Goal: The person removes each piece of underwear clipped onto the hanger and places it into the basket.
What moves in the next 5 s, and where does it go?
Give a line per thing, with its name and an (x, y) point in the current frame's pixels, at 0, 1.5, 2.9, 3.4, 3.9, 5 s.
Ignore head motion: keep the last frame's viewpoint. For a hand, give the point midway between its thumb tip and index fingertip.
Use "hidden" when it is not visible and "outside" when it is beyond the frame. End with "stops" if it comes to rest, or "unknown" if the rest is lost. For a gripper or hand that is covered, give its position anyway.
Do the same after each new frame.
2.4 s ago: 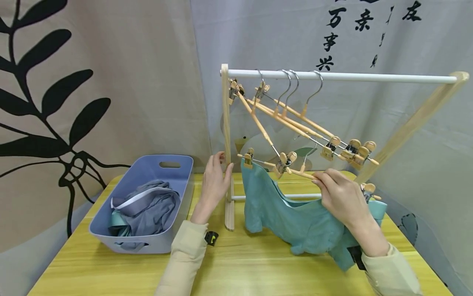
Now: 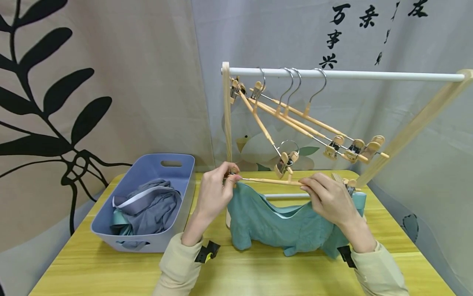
teal underwear: (292, 225) (299, 232) (304, 237) (305, 237) (306, 235) (309, 233)
wooden clip hanger: (289, 183) (286, 183) (282, 188) (277, 190) (272, 189) (273, 188)
left hand: (236, 173) (233, 174) (258, 187) (252, 188) stops
right hand: (296, 184) (294, 185) (288, 191) (298, 185) (318, 183) (321, 181)

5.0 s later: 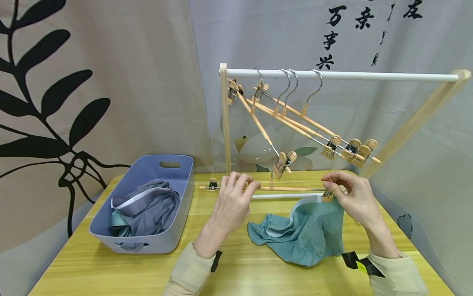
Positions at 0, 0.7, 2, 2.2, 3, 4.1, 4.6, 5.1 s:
teal underwear: (307, 232) (307, 232) (301, 243) (301, 243) (301, 243) (304, 246) (296, 248) (267, 233)
wooden clip hanger: (271, 188) (271, 189) (271, 189) (273, 189) (283, 186) (308, 175) (328, 166) (342, 159)
left hand: (247, 187) (248, 187) (247, 187) (248, 188) (273, 202) (293, 243) (280, 238) (254, 225)
right hand: (319, 181) (319, 180) (306, 176) (292, 187) (297, 188) (321, 178) (346, 172) (360, 165)

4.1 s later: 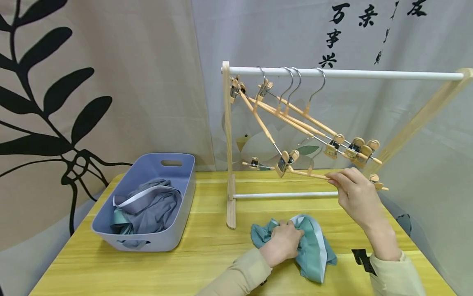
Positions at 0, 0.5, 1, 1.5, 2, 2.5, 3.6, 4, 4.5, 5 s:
teal underwear: (305, 245) (298, 247) (269, 232) (222, 202) (163, 180) (151, 188) (141, 200) stops
wooden clip hanger: (310, 174) (330, 165) (345, 158) (359, 148) (363, 135) (371, 126) (365, 113) (362, 110) (355, 110) (345, 114)
left hand: (295, 241) (282, 237) (255, 224) (206, 199) (147, 179) (132, 182) (173, 171) (213, 162) (228, 157) (227, 157)
right hand: (323, 177) (348, 171) (363, 164) (377, 151) (385, 138) (396, 129) (389, 118) (385, 115) (378, 114) (365, 118)

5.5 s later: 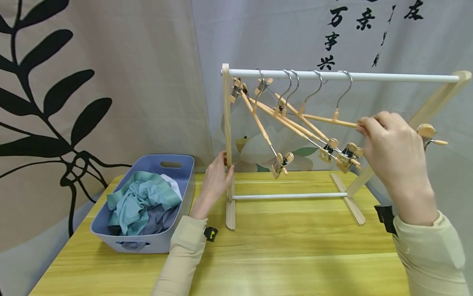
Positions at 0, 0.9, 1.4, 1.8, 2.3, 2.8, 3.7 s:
teal underwear: (143, 201) (143, 201) (143, 201) (143, 201) (143, 201) (143, 201) (153, 197)
wooden clip hanger: (336, 121) (323, 116) (330, 118) stops
left hand: (226, 159) (227, 158) (227, 158) (227, 160) (219, 163) (172, 174) (146, 201)
right hand: (354, 124) (357, 146) (333, 171) (315, 177) (276, 184) (212, 203) (173, 222)

